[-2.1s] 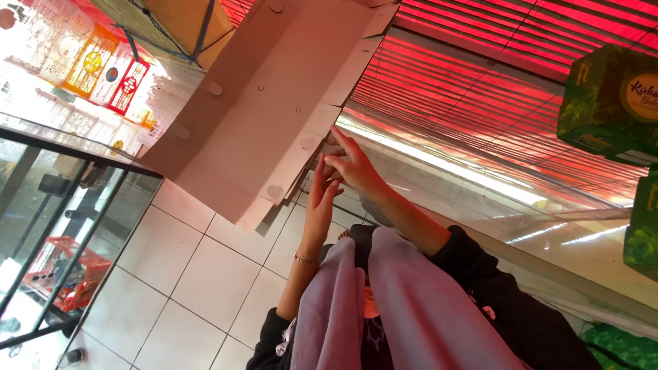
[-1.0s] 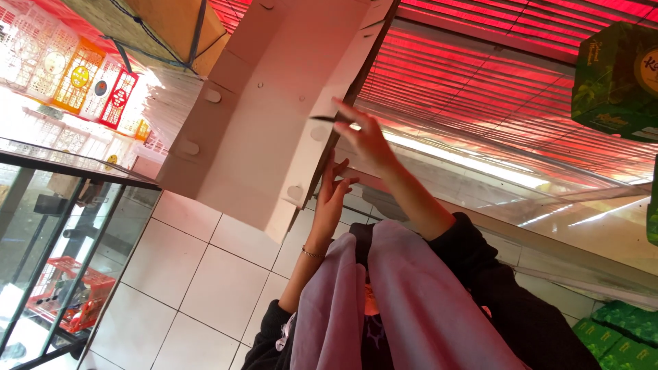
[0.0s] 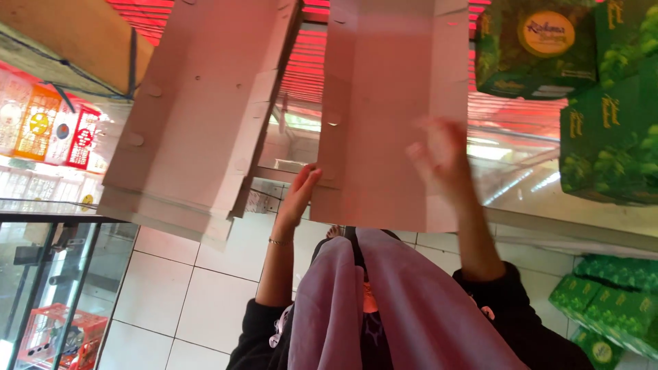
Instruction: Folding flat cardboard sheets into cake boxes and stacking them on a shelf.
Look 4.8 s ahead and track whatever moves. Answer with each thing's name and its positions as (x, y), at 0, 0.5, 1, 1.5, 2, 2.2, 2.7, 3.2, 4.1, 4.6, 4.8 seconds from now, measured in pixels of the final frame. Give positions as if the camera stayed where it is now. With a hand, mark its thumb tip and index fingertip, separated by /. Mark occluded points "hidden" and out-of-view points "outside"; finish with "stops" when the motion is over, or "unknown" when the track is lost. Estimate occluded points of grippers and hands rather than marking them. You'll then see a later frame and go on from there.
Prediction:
green Kaluna Bakery cardboard cake box: (394, 103) (412, 109) (415, 112) (410, 108) (407, 108) (408, 110) (406, 109) (394, 104) (366, 98) (359, 98) (357, 98)
left hand: (316, 172)/(319, 167) (339, 167)/(343, 163) (354, 186)/(350, 175) (374, 181)/(365, 170) (369, 181)/(361, 173) (367, 179)/(358, 172) (373, 187)/(351, 170) (351, 184)/(343, 174) (371, 195)/(368, 171) (363, 181)/(354, 167) (359, 182)/(353, 164)
right hand: (409, 150)/(422, 123) (352, 226)/(352, 189) (388, 189)/(395, 167) (391, 184)/(391, 159) (378, 194)/(384, 159) (382, 193)/(386, 161) (368, 184)/(371, 171) (358, 179)/(351, 174) (423, 185)/(418, 195) (393, 177)/(392, 184) (376, 176)/(371, 181)

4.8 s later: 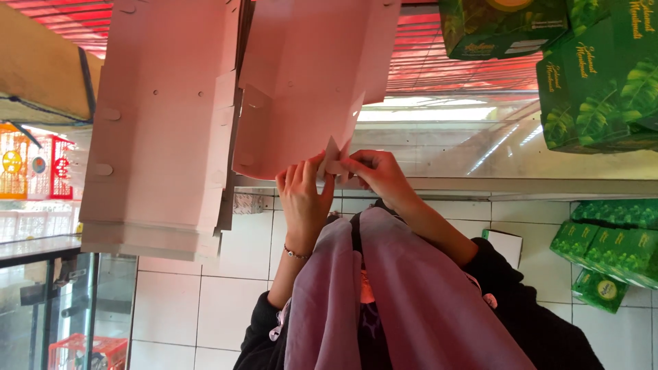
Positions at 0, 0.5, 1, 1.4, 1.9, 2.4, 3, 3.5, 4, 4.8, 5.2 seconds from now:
green Kaluna Bakery cardboard cake box: (311, 84) (309, 85) (315, 86) (321, 83) (333, 83) (357, 80) (344, 90) (342, 98) (342, 100) (347, 111) (324, 103)
left hand: (329, 172)/(319, 155) (319, 181)/(316, 158) (342, 187)/(345, 157) (351, 180)/(352, 144) (301, 127)/(280, 116) (336, 150)/(329, 137) (289, 141)/(289, 142) (298, 140)/(295, 140) (287, 141)/(289, 143) (290, 146)/(286, 152) (296, 150)/(284, 141)
right hand: (347, 162)/(343, 168) (343, 158)/(339, 167) (354, 156)/(354, 164) (359, 163)/(372, 156) (393, 154)/(405, 146) (286, 112)/(318, 97) (328, 93)/(321, 73) (314, 143)/(317, 125) (308, 145)/(309, 134) (303, 146)/(298, 138) (293, 138)/(291, 137)

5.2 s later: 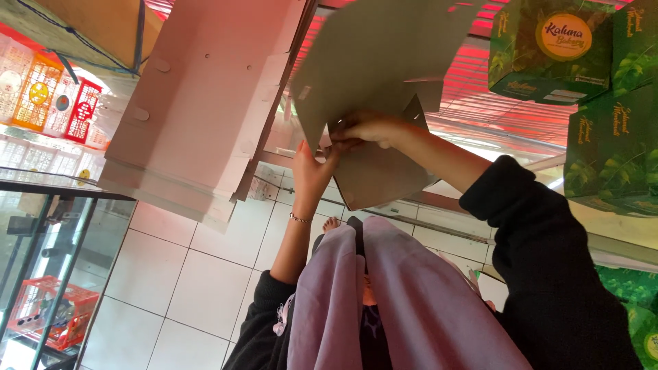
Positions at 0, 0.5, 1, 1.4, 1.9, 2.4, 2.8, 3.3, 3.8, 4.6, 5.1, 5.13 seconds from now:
green Kaluna Bakery cardboard cake box: (375, 108) (376, 104) (368, 95) (360, 98) (352, 85) (347, 74) (361, 80) (363, 86) (362, 88) (364, 80) (394, 81) (397, 82)
left hand: (339, 146)/(329, 135) (332, 140)/(320, 125) (307, 134)/(298, 156) (383, 126)/(371, 133) (411, 88)/(387, 86) (372, 71)/(370, 61) (391, 111)/(390, 89) (395, 118)/(399, 97) (402, 127)/(405, 109) (399, 110)/(406, 97) (323, 73)/(300, 59) (321, 69)/(290, 53)
right hand: (335, 135)/(333, 133) (333, 136)/(329, 130) (414, 123)/(446, 90) (410, 132)/(422, 104) (406, 138)/(417, 101) (415, 131)/(414, 106) (411, 118)/(411, 119) (412, 110)/(403, 120) (405, 116)/(401, 119) (403, 108)/(413, 101) (441, 104)/(448, 93) (441, 104)/(449, 93)

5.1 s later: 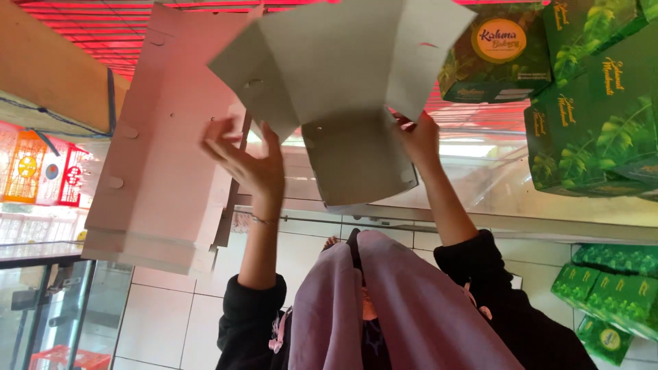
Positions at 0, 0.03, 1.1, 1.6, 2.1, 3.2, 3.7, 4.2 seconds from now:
green Kaluna Bakery cardboard cake box: (347, 111) (350, 111) (381, 114) (388, 110) (394, 112) (371, 117) (346, 127) (315, 130)
left hand: (267, 124)/(241, 117) (265, 121)/(230, 113) (291, 111)/(289, 111) (334, 123)/(330, 112) (335, 127)/(334, 118) (307, 124)/(302, 119) (284, 113)/(270, 114) (329, 148)/(321, 147)
right hand: (395, 125)/(400, 114) (396, 125)/(401, 113) (347, 107)/(346, 84) (360, 121)/(376, 112) (357, 133)/(371, 122) (344, 124)/(352, 106) (410, 149)/(432, 114) (379, 160)/(389, 156)

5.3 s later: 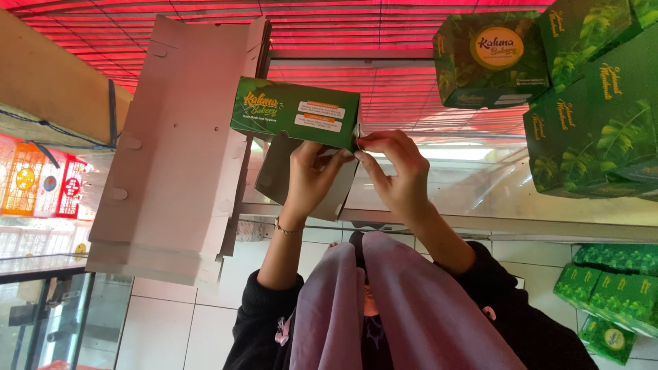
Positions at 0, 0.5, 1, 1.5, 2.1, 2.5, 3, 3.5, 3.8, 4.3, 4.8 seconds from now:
green Kaluna Bakery cardboard cake box: (303, 142) (318, 138) (332, 131) (333, 132) (332, 169) (336, 178) (341, 174) (343, 150) (342, 148) (346, 154) (351, 138)
left hand: (344, 152)/(344, 138) (355, 147)/(363, 134) (283, 163)/(245, 149) (287, 143)/(276, 112) (284, 160)/(281, 135) (277, 175)/(281, 161) (307, 191)/(295, 164) (310, 170)/(291, 143) (312, 166)/(290, 142) (304, 165)/(293, 140) (325, 166)/(296, 136)
right hand: (360, 155)/(368, 147) (375, 133)/(390, 125) (390, 105)/(408, 97) (382, 124)/(384, 114) (385, 148)/(372, 118) (403, 154)/(399, 136) (379, 179)/(385, 152) (374, 164)/(391, 121) (384, 155)/(402, 116) (394, 157)/(397, 141) (396, 148)/(401, 118)

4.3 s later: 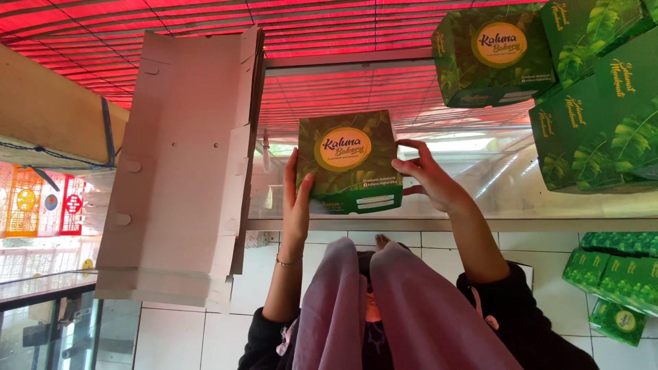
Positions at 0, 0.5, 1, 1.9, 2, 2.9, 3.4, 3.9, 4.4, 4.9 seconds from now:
green Kaluna Bakery cardboard cake box: (350, 161) (353, 146) (362, 134) (337, 134) (332, 131) (319, 129) (328, 123) (328, 116) (353, 115) (481, 40)
left hand: (308, 176)/(295, 151) (329, 177)/(298, 147) (315, 157)/(308, 138) (385, 174)/(374, 132) (362, 173)/(371, 126) (381, 156)/(362, 114) (301, 143)/(273, 122) (321, 142)/(282, 121) (329, 155)/(306, 117) (442, 117)/(424, 39)
right hand: (398, 162)/(400, 144) (401, 154)/(403, 123) (403, 119)/(396, 118) (399, 128)/(385, 117) (396, 139)/(388, 112) (371, 157)/(367, 138) (392, 133)/(394, 108) (365, 125)/(370, 104) (394, 128)/(399, 112) (536, 81)/(550, 53)

